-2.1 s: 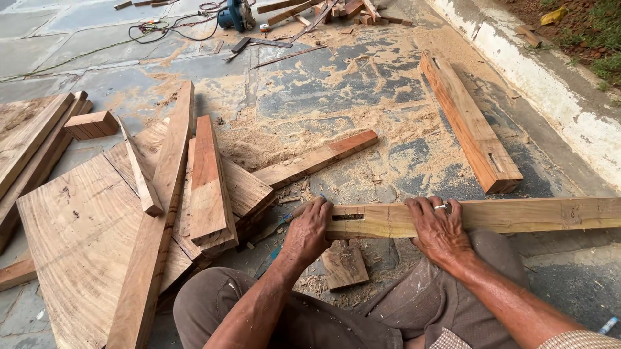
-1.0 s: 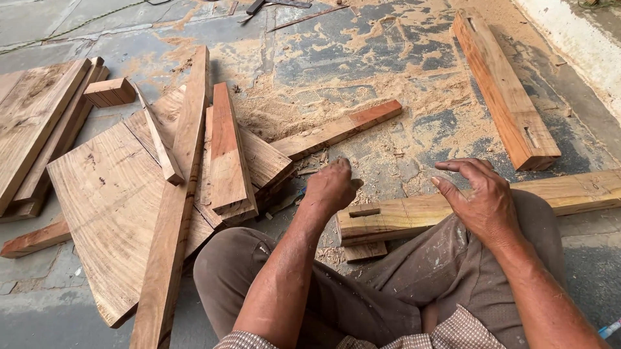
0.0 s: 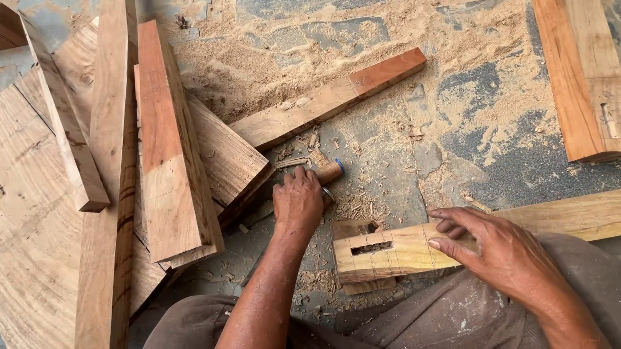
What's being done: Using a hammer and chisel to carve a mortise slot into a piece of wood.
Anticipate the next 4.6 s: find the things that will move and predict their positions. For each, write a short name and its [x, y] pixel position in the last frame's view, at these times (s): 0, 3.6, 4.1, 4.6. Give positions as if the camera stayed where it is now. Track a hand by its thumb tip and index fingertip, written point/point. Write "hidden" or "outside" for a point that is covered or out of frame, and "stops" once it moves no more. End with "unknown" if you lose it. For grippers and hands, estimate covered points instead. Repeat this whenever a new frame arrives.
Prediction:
chisel with teal blade and metal-ringed handle: [320, 204] [444, 330] [432, 324] [369, 294]
left hand: [310, 194]/[305, 184] [497, 298]/[457, 268] [480, 283]/[440, 263] [410, 238]/[390, 234]

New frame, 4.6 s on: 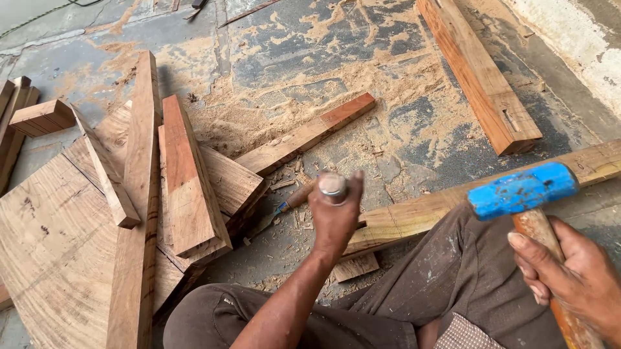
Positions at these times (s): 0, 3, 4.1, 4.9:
chisel with teal blade and metal-ringed handle: [333, 194] [289, 230] stops
chisel with blue-ringed wooden handle: [283, 207] [311, 159] [372, 177] [361, 191]
blue-headed hammer with wooden handle: [536, 228] [547, 224] [557, 131] [450, 179]
left hand: [362, 177]/[352, 185] [304, 171]/[302, 164] [400, 185]/[383, 177] [392, 201]/[373, 184]
right hand: [512, 239]/[516, 240] [555, 262]/[552, 288] [514, 187]/[521, 168] [448, 208]/[463, 177]

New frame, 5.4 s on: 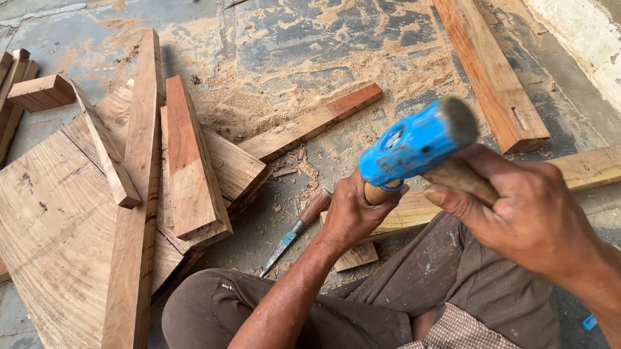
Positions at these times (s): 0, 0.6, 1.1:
chisel with blue-ringed wooden handle: [376, 194] [335, 166] [353, 170]
blue-headed hammer with wooden handle: [446, 167] [450, 172] [417, 233]
left hand: [402, 187]/[381, 171] [372, 158]/[354, 158] [387, 165]/[365, 159]
right hand: [444, 194]/[457, 169] [439, 198]/[452, 189] [405, 242]/[405, 236]

